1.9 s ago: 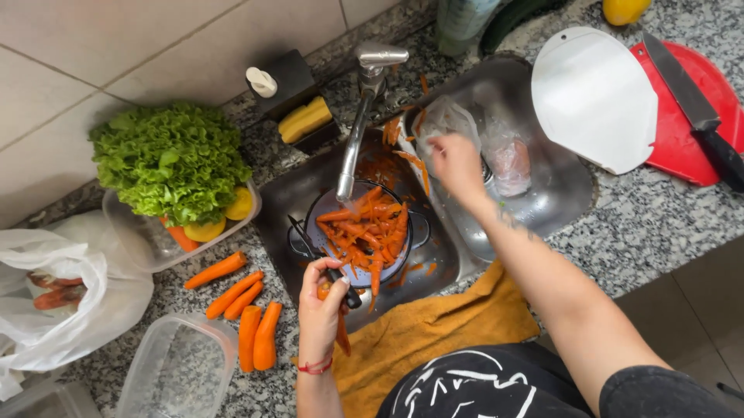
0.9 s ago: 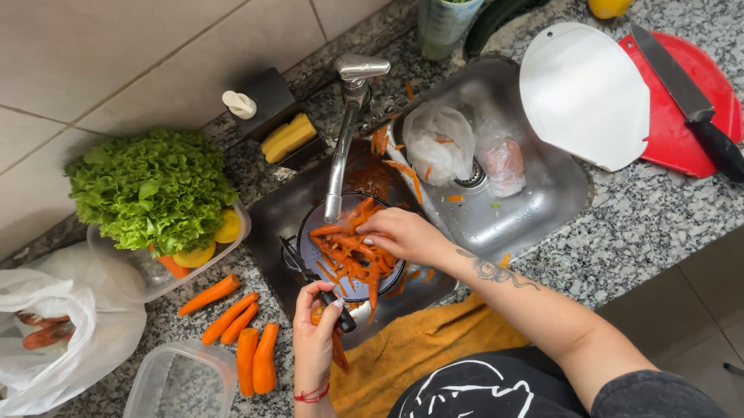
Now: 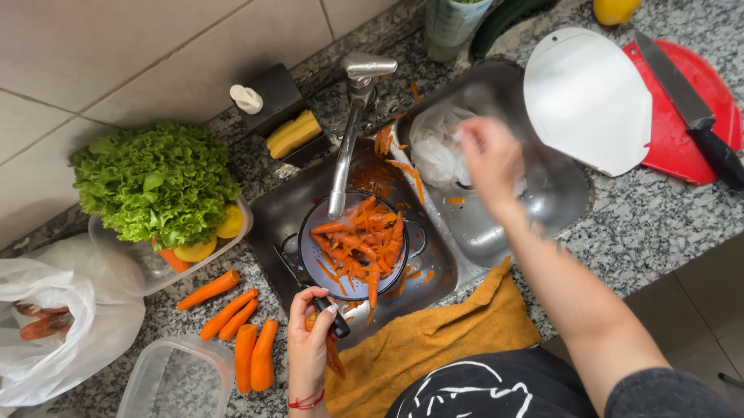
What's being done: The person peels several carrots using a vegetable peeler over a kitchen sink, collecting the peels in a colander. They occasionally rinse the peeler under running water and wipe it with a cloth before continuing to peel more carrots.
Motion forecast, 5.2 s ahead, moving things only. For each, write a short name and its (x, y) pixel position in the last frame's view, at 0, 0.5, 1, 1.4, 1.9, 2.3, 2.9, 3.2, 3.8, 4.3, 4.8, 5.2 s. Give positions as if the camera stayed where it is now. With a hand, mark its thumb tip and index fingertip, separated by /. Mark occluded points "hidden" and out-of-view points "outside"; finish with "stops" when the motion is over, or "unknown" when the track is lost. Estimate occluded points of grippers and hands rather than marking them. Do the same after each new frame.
black-handled vegetable peeler: (316, 295) (309, 299) (321, 296) (310, 309) (309, 309) (308, 310) (299, 312) (310, 309) (306, 313) (306, 304) (315, 305) (351, 294)
long whole carrot: (328, 345) (321, 351) (331, 347) (324, 360) (324, 361) (323, 364) (315, 363) (323, 362) (320, 366) (319, 356) (326, 353) (346, 332)
small crumpled translucent plastic bag: (442, 145) (449, 151) (572, 179) (565, 180) (493, 154) stops
clump of carrot peels: (384, 139) (384, 139) (384, 139) (384, 139) (384, 139) (384, 139) (384, 139) (381, 147) (375, 161) hidden hidden hidden
left hand: (330, 306)/(326, 295) (325, 311)/(322, 301) (337, 310)/(334, 298) (326, 321)/(322, 310) (327, 320)/(323, 310) (326, 322)/(322, 311) (317, 324)/(313, 313) (326, 319)/(323, 311) (324, 324)/(320, 315) (323, 315)/(321, 308) (332, 314)/(329, 305) (366, 299)/(357, 280)
right hand: (464, 132)/(461, 132) (446, 177)/(431, 144) (563, 197)/(550, 188) (536, 183)/(523, 167) (441, 182)/(415, 201) (404, 166)/(402, 154) (404, 139)/(409, 119) (368, 165)/(390, 126) (391, 197)/(371, 176) (423, 123)/(435, 113) (421, 164)/(411, 156) (396, 234)/(384, 217)

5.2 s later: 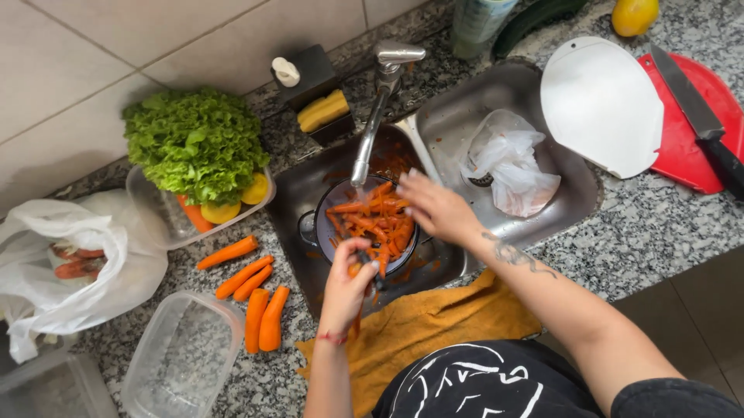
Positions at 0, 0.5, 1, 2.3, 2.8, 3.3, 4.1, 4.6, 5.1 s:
black-handled vegetable peeler: (363, 258) (344, 194) (385, 188) (372, 49) (436, 141) (393, 321) (381, 321) (394, 275) (445, 189)
long whole carrot: (355, 293) (346, 226) (368, 229) (351, 225) (347, 245) (373, 274) (369, 274) (363, 290) (346, 292)
left hand: (376, 263)/(368, 246) (331, 184)/(334, 187) (379, 186)/(358, 181) (353, 242)/(365, 242) (365, 279)/(350, 264) (386, 328)/(377, 308) (377, 325)/(371, 321) (365, 331)/(354, 312) (340, 340)/(355, 315)
right hand: (408, 211)/(397, 194) (332, 173)/(329, 185) (403, 199)/(396, 183) (391, 73)/(398, 30) (451, 167)/(450, 150) (438, 322)/(419, 310) (428, 318)/(405, 313) (445, 282)/(414, 277) (479, 204)/(465, 191)

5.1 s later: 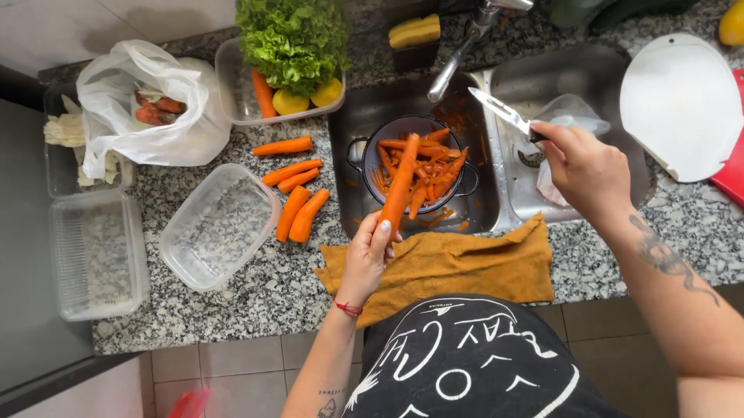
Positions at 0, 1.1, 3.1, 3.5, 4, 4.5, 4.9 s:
black-handled vegetable peeler: (518, 122) (454, 160) hidden hidden (420, 184) (379, 218) (412, 171)
long whole carrot: (400, 188) (406, 203) hidden hidden (388, 190) (346, 220) (392, 172)
thin carrot peel strip: hidden (546, 98) (518, 95) (496, 85) (490, 82) (480, 76) hidden
left hand: (385, 224)/(398, 216) (407, 238)/(401, 230) unknown
right hand: (547, 144)/(538, 127) (494, 178)/(470, 166) (503, 100)/(529, 95) (489, 80)/(472, 101) (490, 95)/(488, 93) (455, 112)/(455, 105) (415, 186)/(410, 188)

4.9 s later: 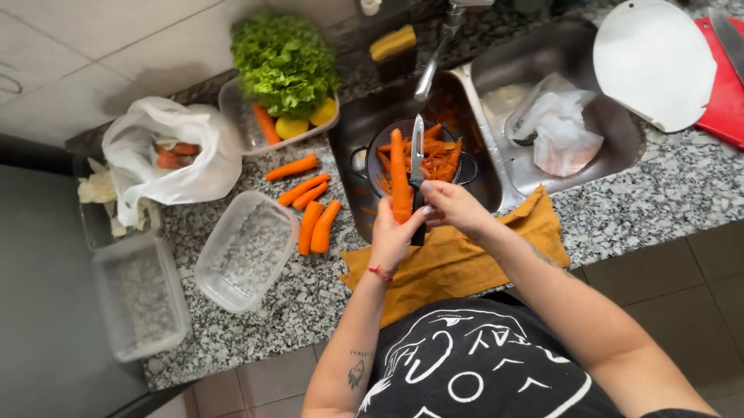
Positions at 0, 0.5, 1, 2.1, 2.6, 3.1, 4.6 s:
black-handled vegetable peeler: (417, 174) (443, 193) (492, 139) (478, 164) (454, 208) (445, 215) (447, 210)
long whole carrot: (400, 176) (416, 183) (437, 203) (426, 215) (420, 213) (416, 207) (394, 231)
left hand: (428, 211)/(405, 204) (423, 220)/(407, 206) (434, 235)/(414, 222) (427, 246)/(402, 236) (421, 241)/(406, 237) (407, 239)/(408, 244) (387, 228)/(391, 221)
right hand: (422, 187)/(418, 190) (479, 219)/(464, 193) (526, 151)/(506, 140) (515, 173)/(488, 161) (502, 209)/(468, 199) (495, 213)/(459, 203) (447, 190)/(453, 222)

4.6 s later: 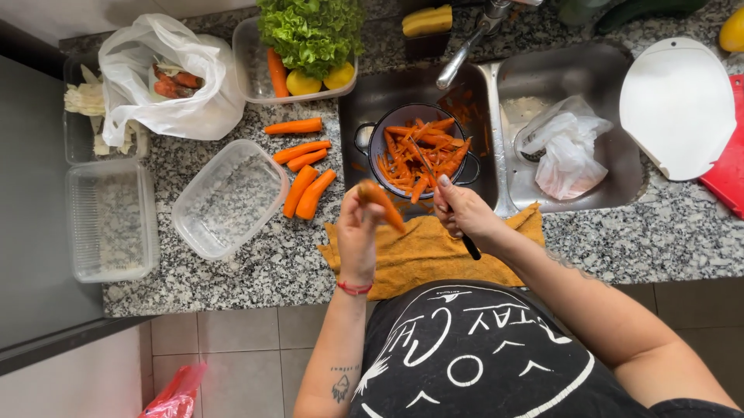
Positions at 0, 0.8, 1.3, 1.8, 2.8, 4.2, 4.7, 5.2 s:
black-handled vegetable peeler: (439, 194) (439, 193) (449, 168) (468, 144) (453, 171) (449, 178) (444, 176) (450, 167)
long whole carrot: (381, 206) (405, 204) (408, 198) (413, 202) (405, 196) stops
left hand: (375, 201)/(380, 195) (404, 214)/(411, 208) (396, 208)/(418, 212) (393, 209)/(411, 214) (390, 206)/(412, 223) (393, 213)/(409, 211) (392, 212)/(408, 209) (387, 213)/(413, 224)
right hand: (443, 173)/(443, 208) (473, 204)/(456, 189) (480, 187)/(467, 173) (489, 175)/(483, 158) (486, 193)/(472, 181) (484, 196)/(465, 183) (483, 186)/(472, 177) (485, 186)/(467, 170)

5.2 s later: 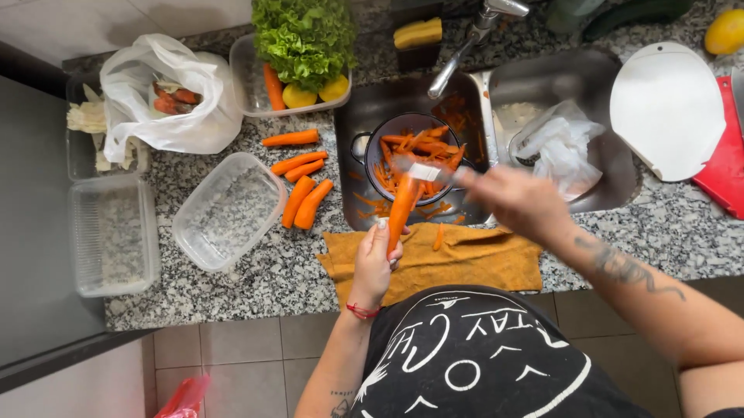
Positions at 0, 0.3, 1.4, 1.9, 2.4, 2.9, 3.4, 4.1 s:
black-handled vegetable peeler: (443, 176) (435, 193) (445, 178) (426, 210) (437, 195) (449, 170) (480, 124) (466, 140)
left hand: (383, 223)/(409, 233) (396, 223)/(406, 223) (386, 221)/(403, 237) (393, 223)/(398, 222) (398, 226)/(405, 225) (385, 224)/(403, 228) (385, 220)/(404, 229) (385, 222)/(400, 235)
right hand: (478, 194)/(459, 179) (470, 211)/(453, 194) (479, 198)/(461, 183) (465, 221)/(446, 208) (469, 203)/(450, 187) (481, 197)/(466, 180) (498, 158)/(487, 142) (485, 167)/(479, 154)

